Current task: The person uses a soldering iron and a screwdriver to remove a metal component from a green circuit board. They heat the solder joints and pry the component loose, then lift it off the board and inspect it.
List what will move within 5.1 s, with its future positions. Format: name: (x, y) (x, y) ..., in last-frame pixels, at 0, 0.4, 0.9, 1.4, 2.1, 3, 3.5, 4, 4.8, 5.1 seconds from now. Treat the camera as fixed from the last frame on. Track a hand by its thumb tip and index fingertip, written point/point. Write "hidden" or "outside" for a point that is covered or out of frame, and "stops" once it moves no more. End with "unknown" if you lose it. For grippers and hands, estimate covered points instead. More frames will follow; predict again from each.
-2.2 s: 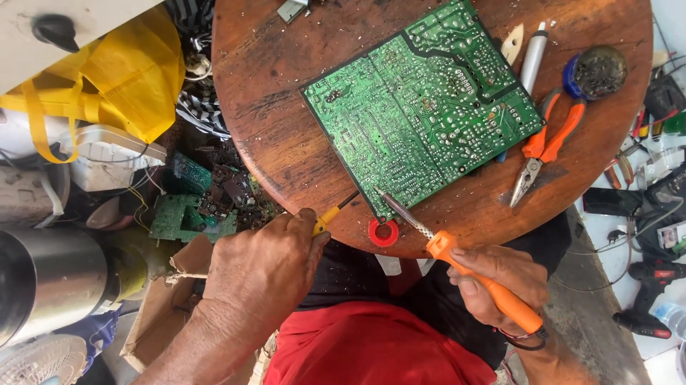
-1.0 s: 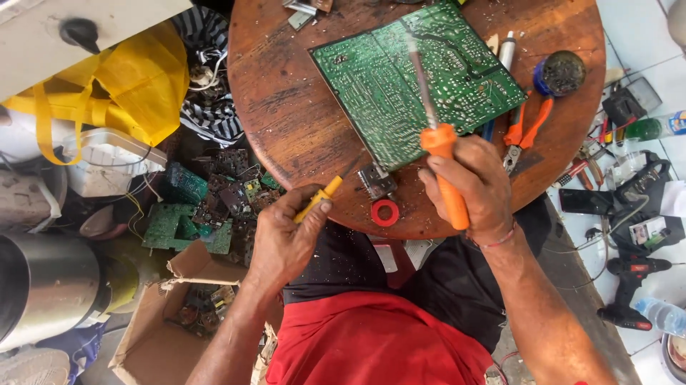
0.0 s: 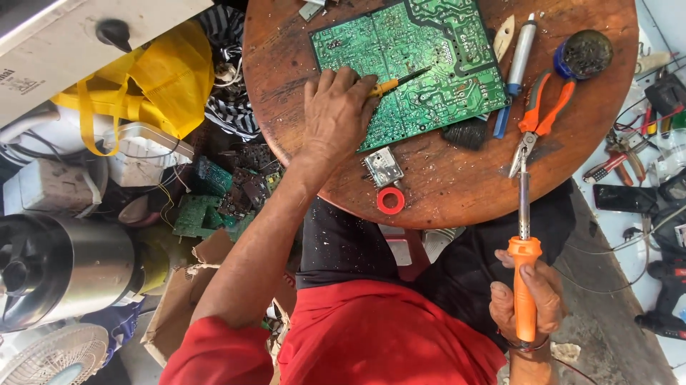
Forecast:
orange-handled soldering iron: (524, 250) (516, 248) (534, 269) (542, 280) (648, 306) outside outside (655, 253) (680, 258) (633, 258)
yellow-handled screwdriver: (386, 86) (372, 91) stops
small silver metal box component: (383, 167) (389, 173) (402, 159) (417, 141) (458, 141) (503, 277) (514, 257) (512, 253) (486, 226) (500, 247)
left hand: (374, 99)/(370, 80) (374, 178)/(399, 164) (391, 163)/(396, 167) (409, 164)/(418, 120) (458, 155)/(432, 128) (496, 281)/(479, 220) (499, 259)/(493, 199) (505, 253)/(510, 189) (475, 219)/(477, 222) (487, 238)/(483, 210)
right hand: (498, 285)/(526, 269) (493, 280)/(517, 266) (509, 304)/(532, 288) (513, 312)/(538, 300) (565, 337)/(618, 345) (538, 311)/(659, 340) (539, 293)/(658, 321) (553, 297)/(633, 301) (571, 286)/(646, 296) (530, 281)/(593, 302)

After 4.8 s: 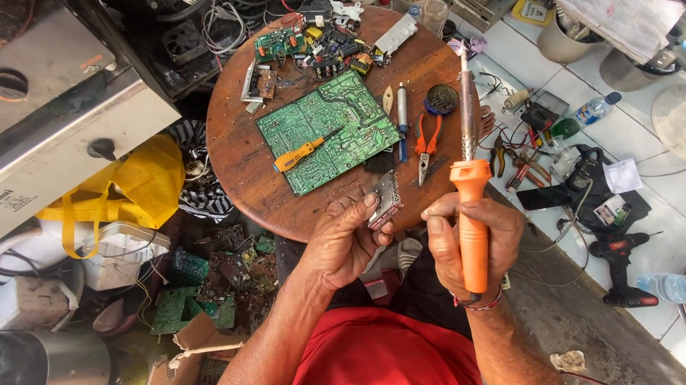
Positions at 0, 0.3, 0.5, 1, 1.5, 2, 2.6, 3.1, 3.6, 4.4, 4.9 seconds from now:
orange-handled soldering iron: (469, 174) (440, 177) (443, 175) (466, 231) (459, 243) (452, 239) (437, 244) (427, 243) (415, 279) (412, 268) (400, 268)
small silver metal box component: (384, 200) (383, 201) (380, 206) (361, 193) (354, 187) (348, 182) (306, 189) (301, 204) (319, 199) (324, 196) (326, 199)
left hand: (375, 197)/(380, 202) (378, 201)/(379, 191) (377, 206)/(377, 190) (357, 202)/(345, 183) (349, 200)/(341, 174) (342, 197)/(331, 175) (286, 180)/(330, 157) (292, 203)/(312, 167) (322, 209)/(313, 196) (328, 205)/(316, 198) (319, 208)/(319, 194)
right hand: (433, 214)/(464, 202) (404, 214)/(429, 208) (414, 211)/(433, 206) (460, 288)/(472, 252) (455, 292)/(466, 264) (448, 285)/(457, 258) (440, 284)/(443, 259) (430, 283)/(433, 259) (419, 309)/(433, 291) (416, 298)/(426, 282) (405, 297)/(410, 282)

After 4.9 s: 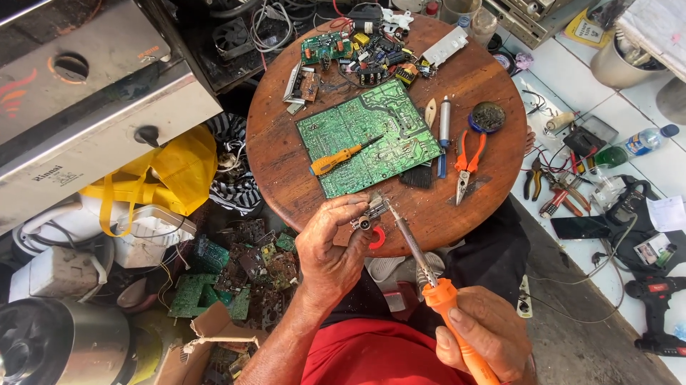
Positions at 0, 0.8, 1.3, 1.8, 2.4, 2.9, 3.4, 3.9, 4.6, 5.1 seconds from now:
orange-handled soldering iron: (441, 295) (466, 265) (472, 253) (480, 252) (483, 250) (483, 248) (482, 249) (478, 250) (472, 252) (469, 253)
small silver metal box component: (370, 214) (357, 173) (359, 149) (362, 129) (358, 113) (361, 111) (388, 134) (396, 143) (396, 149) (394, 150)
left hand: (360, 223)/(363, 209) (352, 178)/(342, 163) (366, 159)/(357, 144) (354, 141)/(340, 113) (357, 137)/(332, 98) (342, 117)/(341, 102) (375, 124)/(388, 101) (384, 133)/(397, 111) (385, 135)/(401, 119) (384, 136)/(402, 120)
right hand: (442, 326)/(452, 312) (468, 296)/(478, 272) (474, 284)/(485, 259) (482, 284)/(491, 258) (485, 277)/(497, 257) (485, 274)/(496, 254) (485, 271)/(497, 258) (483, 272)/(495, 260) (474, 277)/(483, 264) (472, 277)/(482, 263)

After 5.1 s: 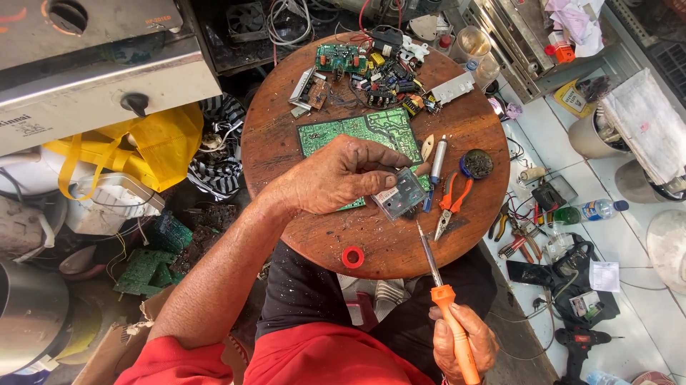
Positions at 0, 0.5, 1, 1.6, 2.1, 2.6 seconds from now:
small silver metal box component: (400, 194) (397, 195) (344, 147) (357, 161) (355, 170) (365, 176)
left hand: (394, 181)/(412, 166) (393, 182)/(409, 175) (306, 114)/(365, 129) (334, 129)/(383, 133) (342, 134)/(379, 140) (377, 171)/(377, 157)

